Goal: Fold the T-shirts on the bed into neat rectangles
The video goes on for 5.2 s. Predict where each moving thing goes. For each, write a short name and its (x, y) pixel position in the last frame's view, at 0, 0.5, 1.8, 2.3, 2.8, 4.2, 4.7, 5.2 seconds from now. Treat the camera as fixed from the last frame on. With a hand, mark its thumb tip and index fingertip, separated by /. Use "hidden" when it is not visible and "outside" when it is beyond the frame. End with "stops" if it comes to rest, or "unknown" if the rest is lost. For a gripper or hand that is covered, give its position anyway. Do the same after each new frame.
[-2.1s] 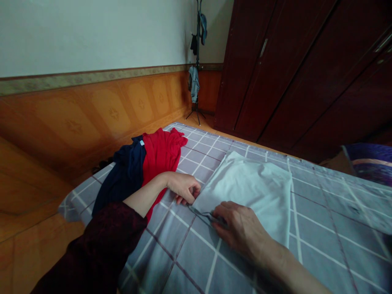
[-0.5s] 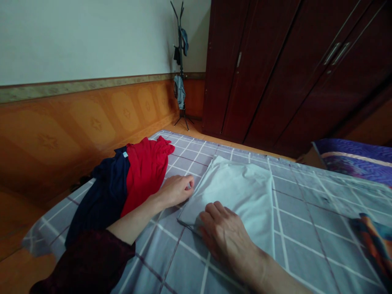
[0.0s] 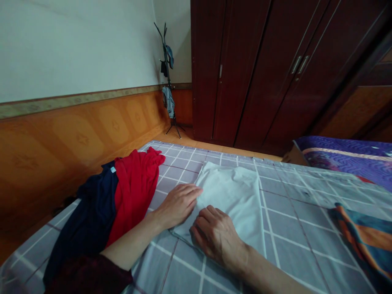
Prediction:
left hand: (195, 201)/(203, 195) (205, 192)/(209, 182) (222, 186)/(223, 173) (223, 188)/(222, 174) (220, 188)/(221, 177) (212, 249)/(208, 200) (208, 257)/(211, 206) (201, 265)/(221, 227)
right hand: (195, 228)/(198, 233) (187, 240)/(194, 228) (209, 203)/(211, 188) (232, 190)/(243, 175) (223, 195)/(234, 180) (213, 235)/(217, 203) (224, 281)/(221, 232) outside/(255, 271)

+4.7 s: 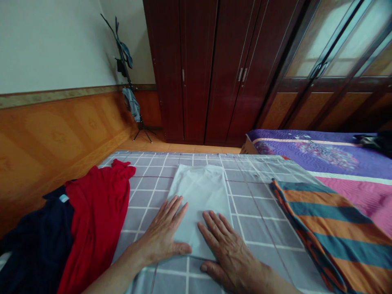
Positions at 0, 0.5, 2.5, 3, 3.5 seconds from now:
pale mint T-shirt: (197, 204) (197, 204) (256, 263) (255, 263) (370, 274)
left hand: (190, 255)/(188, 206) (185, 265)/(199, 223) (221, 206)/(215, 196) (218, 210)/(215, 208) (278, 194)/(271, 192)
right hand: (206, 270)/(199, 228) (239, 276)/(229, 249) unknown

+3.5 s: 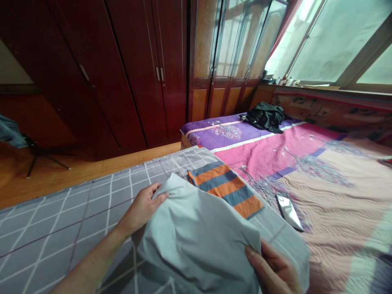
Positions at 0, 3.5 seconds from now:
left hand: (170, 193)/(171, 190) outside

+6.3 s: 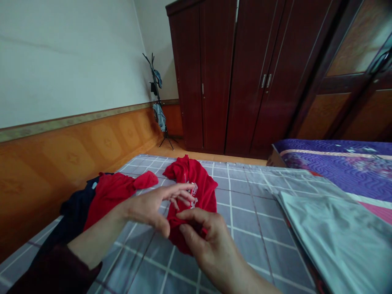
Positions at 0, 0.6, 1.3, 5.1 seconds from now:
red T-shirt with printed graphic: (195, 186) (175, 195) (181, 197) (204, 135)
left hand: (177, 232)/(196, 187) (138, 187)/(141, 182) (109, 216)/(106, 212) (92, 116)/(98, 125)
right hand: (181, 226)/(169, 228) (197, 226)/(193, 196) (229, 180)/(230, 181) (342, 113)/(322, 101)

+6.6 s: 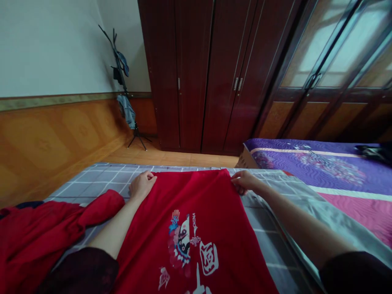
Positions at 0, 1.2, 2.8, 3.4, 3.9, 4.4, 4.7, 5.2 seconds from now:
red T-shirt with printed graphic: (190, 241) (187, 231) (188, 232) (186, 239) (188, 241) (184, 239) (185, 240) (183, 234)
left hand: (157, 175)/(154, 177) (142, 166)/(139, 171) (148, 163)/(145, 165) (145, 176)/(143, 176) (143, 188)/(138, 187) (127, 199)/(127, 199) (143, 179)/(141, 174) (150, 168)/(147, 165)
right hand: (230, 182)/(231, 185) (230, 171)/(227, 174) (233, 170)/(232, 172) (231, 171)/(232, 173) (231, 174)/(232, 176) (232, 172)/(232, 176) (225, 175)/(223, 173) (215, 180)/(218, 172)

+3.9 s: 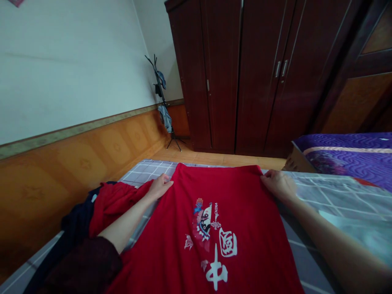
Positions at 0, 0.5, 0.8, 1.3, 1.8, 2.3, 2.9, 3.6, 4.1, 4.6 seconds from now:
red T-shirt with printed graphic: (209, 235) (205, 232) (205, 233) (207, 229) (209, 230) (209, 230) (209, 230) (209, 230) (209, 230) (203, 222)
left hand: (173, 182)/(170, 180) (162, 189)/(161, 189) (173, 174)/(172, 170) (179, 166)/(177, 164) (206, 176)/(201, 167) (195, 175)/(191, 167) (217, 210)/(218, 193) (159, 211)/(163, 196) (144, 232)/(144, 228) (138, 237)/(140, 240)
right hand: (263, 176)/(264, 179) (263, 175)/(265, 179) (252, 177)/(251, 174) (241, 181)/(245, 174) (241, 183)/(247, 174) (236, 185)/(242, 175) (224, 195)/(223, 189) (237, 186)/(244, 174) (229, 179)/(236, 173) (178, 165)/(181, 162)

